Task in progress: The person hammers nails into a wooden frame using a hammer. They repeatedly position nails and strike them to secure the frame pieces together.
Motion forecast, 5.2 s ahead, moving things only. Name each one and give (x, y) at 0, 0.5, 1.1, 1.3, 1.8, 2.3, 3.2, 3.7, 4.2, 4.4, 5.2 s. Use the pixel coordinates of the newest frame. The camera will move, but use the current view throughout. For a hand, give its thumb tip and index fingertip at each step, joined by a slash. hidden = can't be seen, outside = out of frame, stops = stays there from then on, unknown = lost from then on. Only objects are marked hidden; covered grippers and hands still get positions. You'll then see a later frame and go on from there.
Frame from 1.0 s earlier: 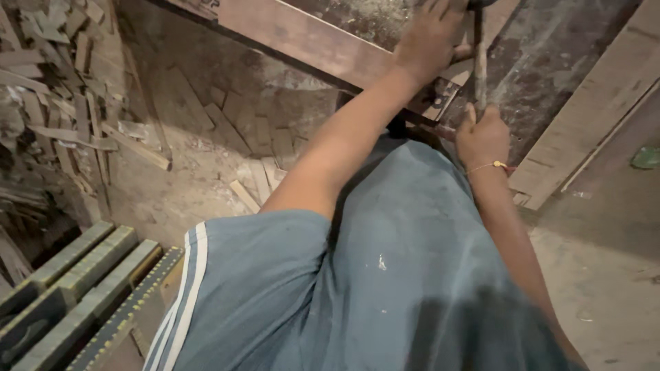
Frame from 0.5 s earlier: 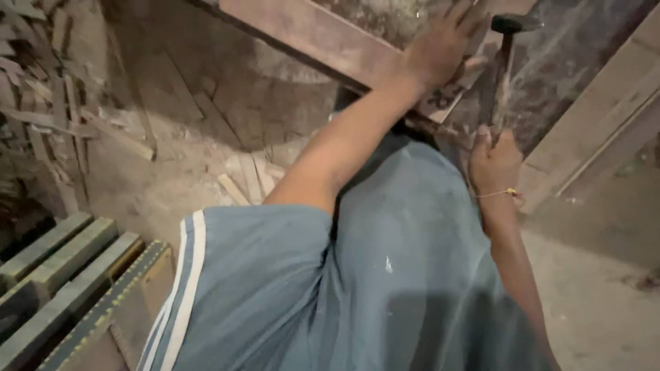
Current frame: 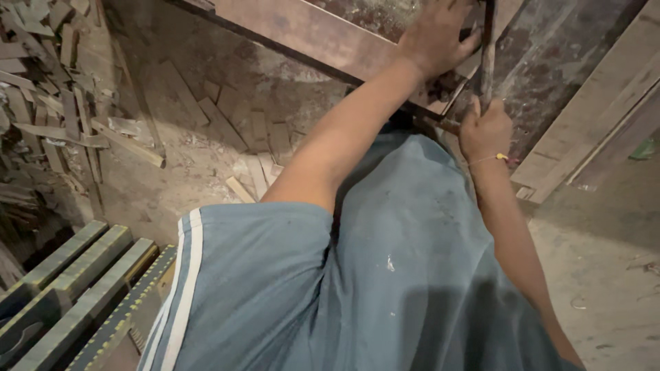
hammer with wooden handle: (488, 52) (490, 39) (502, 41) (490, 74) (506, 41) (538, 66) (530, 66) (546, 110) (493, 117) stops
left hand: (478, 33)/outside (473, 29)/outside (457, 21)/outside (454, 20)/outside (451, 10)/outside outside outside outside (457, 67)/(465, 60) (449, 68)/(465, 61) (435, 38)/(449, 18)
right hand: (473, 98)/(485, 107) (477, 99)/(493, 111) (493, 104)/(504, 114) (485, 124)/(497, 132) (492, 101)/(504, 111) (506, 123)/(514, 123) (501, 120)/(512, 124) (514, 153)/(520, 165) (491, 163)/(502, 170) (492, 159)/(503, 167) (490, 159)/(498, 164)

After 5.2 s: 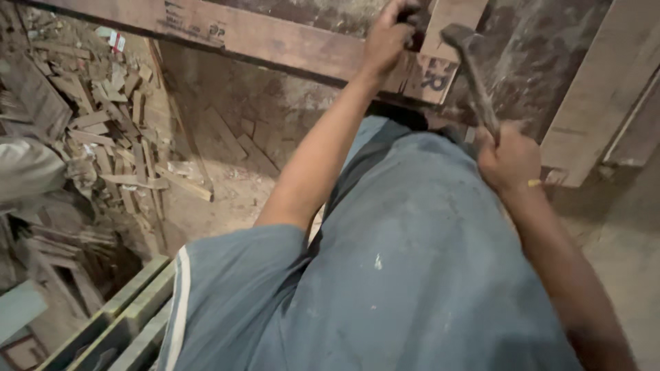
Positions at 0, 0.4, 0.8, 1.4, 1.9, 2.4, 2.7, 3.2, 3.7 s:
hammer with wooden handle: (475, 85) (512, 85) (482, 91) (467, 87) (501, 103) (465, 84) (503, 115) (475, 94) (526, 62)
left hand: (411, 25)/(420, 5) (432, 47)/(445, 35) (434, 53)/(440, 42) (430, 54)/(435, 39) (414, 40)/(421, 21) (412, 44)/(420, 24) (410, 44)/(419, 26) (419, 43)/(423, 22) (485, 47)/outside
right hand: (483, 130)/(497, 136) (501, 134)/(509, 142) (487, 141)/(501, 147) (481, 135)/(498, 142) (485, 138)/(494, 137) (476, 135)/(489, 135) (480, 143)/(492, 142) (480, 137)/(490, 139) (518, 103)/(530, 105)

